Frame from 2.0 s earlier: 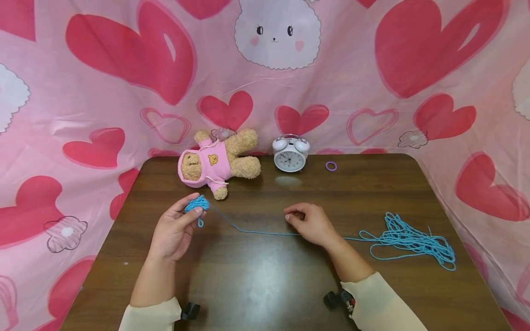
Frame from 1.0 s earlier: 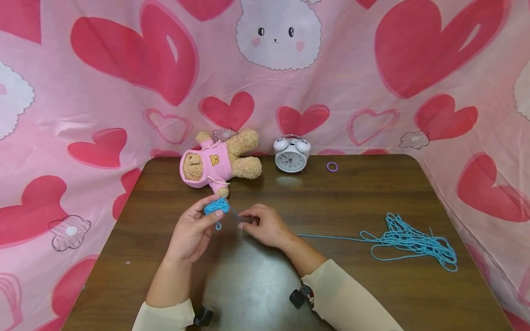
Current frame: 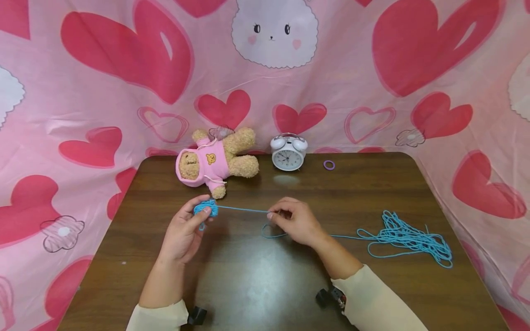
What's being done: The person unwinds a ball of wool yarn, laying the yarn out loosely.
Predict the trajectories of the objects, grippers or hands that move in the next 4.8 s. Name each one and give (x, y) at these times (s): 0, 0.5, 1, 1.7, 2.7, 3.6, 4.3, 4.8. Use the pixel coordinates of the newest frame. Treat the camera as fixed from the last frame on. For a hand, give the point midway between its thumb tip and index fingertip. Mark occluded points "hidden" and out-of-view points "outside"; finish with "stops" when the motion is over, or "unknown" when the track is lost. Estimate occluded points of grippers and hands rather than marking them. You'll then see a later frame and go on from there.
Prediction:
ball of blue yarn: (206, 210) (206, 212) (201, 212) (197, 216) (183, 214) (164, 218) (137, 218) (140, 218)
left hand: (207, 203) (207, 206) (200, 205) (195, 208) (174, 207) (153, 210) (123, 212) (127, 211)
right hand: (268, 216) (287, 211) (308, 209) (347, 207) (401, 213) (454, 219) (468, 230) (456, 240)

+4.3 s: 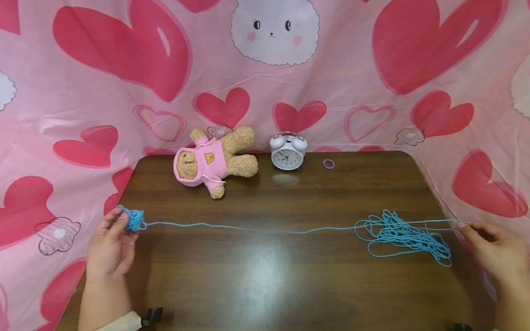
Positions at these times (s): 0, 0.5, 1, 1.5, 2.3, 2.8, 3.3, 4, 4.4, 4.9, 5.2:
ball of blue yarn: (134, 220) (138, 219) (143, 218) (147, 215) (166, 211) (178, 206) (189, 200) (201, 198) (205, 199) (196, 201) (192, 202)
left hand: (120, 213) (124, 212) (129, 211) (133, 209) (153, 204) (169, 201) (183, 197) (195, 195) (199, 197) (191, 198) (188, 200)
right hand: (469, 229) (456, 239) (459, 240) (461, 238) (386, 215) (337, 209) (291, 218) (239, 229) (224, 228) (241, 226) (254, 223)

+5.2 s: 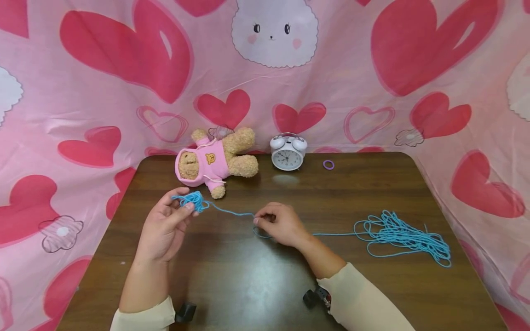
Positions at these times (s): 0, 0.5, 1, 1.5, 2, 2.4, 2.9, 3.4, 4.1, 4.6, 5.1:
ball of blue yarn: (193, 201) (196, 207) (190, 210) (185, 211) (177, 212) (174, 212) (166, 213) (154, 214) (139, 219) (144, 218) (147, 217)
left hand: (189, 199) (189, 204) (183, 206) (177, 207) (170, 208) (166, 208) (158, 209) (145, 210) (126, 213) (132, 212) (135, 210)
right hand: (254, 222) (277, 223) (302, 223) (335, 221) (368, 224) (390, 225) (421, 228) (440, 233) (449, 236) (449, 239) (457, 238)

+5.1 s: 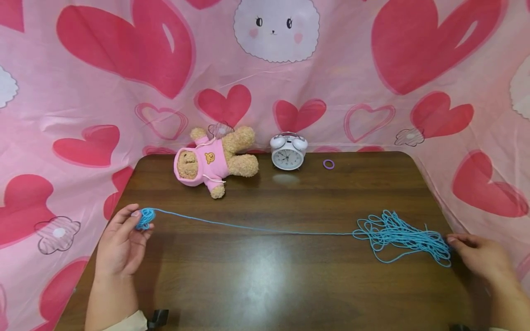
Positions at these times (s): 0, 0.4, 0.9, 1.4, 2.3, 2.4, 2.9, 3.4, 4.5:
ball of blue yarn: (146, 218) (143, 218) (145, 218) (147, 215) (159, 211) (160, 211) (160, 205) (159, 204) (159, 210)
left hand: (133, 211) (131, 211) (133, 210) (135, 207) (149, 203) (150, 203) (149, 197) (147, 196) (149, 202)
right hand: (457, 239) (471, 237) (464, 222) (415, 212) (343, 209) (336, 209) (298, 214) (264, 225) (254, 225)

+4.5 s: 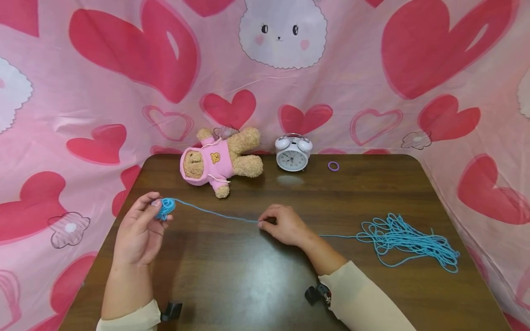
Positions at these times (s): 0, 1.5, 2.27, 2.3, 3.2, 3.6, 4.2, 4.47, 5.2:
ball of blue yarn: (166, 208) (169, 212) (165, 211) (165, 211) (158, 215) (157, 215) (154, 215) (154, 215) (157, 218)
left hand: (155, 200) (160, 205) (154, 205) (154, 205) (147, 207) (145, 208) (139, 209) (139, 209) (143, 207)
right hand: (258, 225) (344, 218) (386, 222) (388, 222) (438, 232) (451, 237) (460, 242) (468, 247) (468, 250)

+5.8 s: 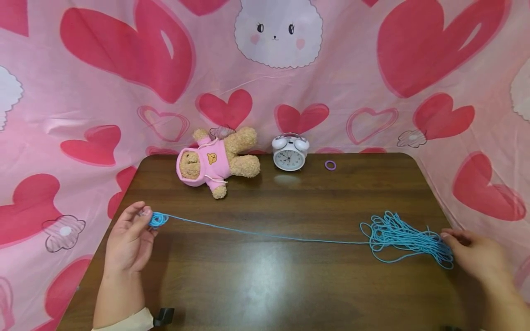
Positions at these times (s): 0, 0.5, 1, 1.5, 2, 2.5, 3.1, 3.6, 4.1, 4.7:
ball of blue yarn: (157, 219) (160, 221) (165, 221) (167, 219) (170, 217) (173, 217) (176, 218) (173, 218) (174, 218) (170, 218)
left hand: (143, 209) (147, 210) (153, 209) (156, 208) (160, 208) (165, 210) (170, 210) (167, 210) (167, 210) (159, 209)
right hand: (451, 235) (407, 220) (359, 212) (315, 211) (277, 217) (244, 227) (218, 232) (228, 232) (254, 221) (284, 218)

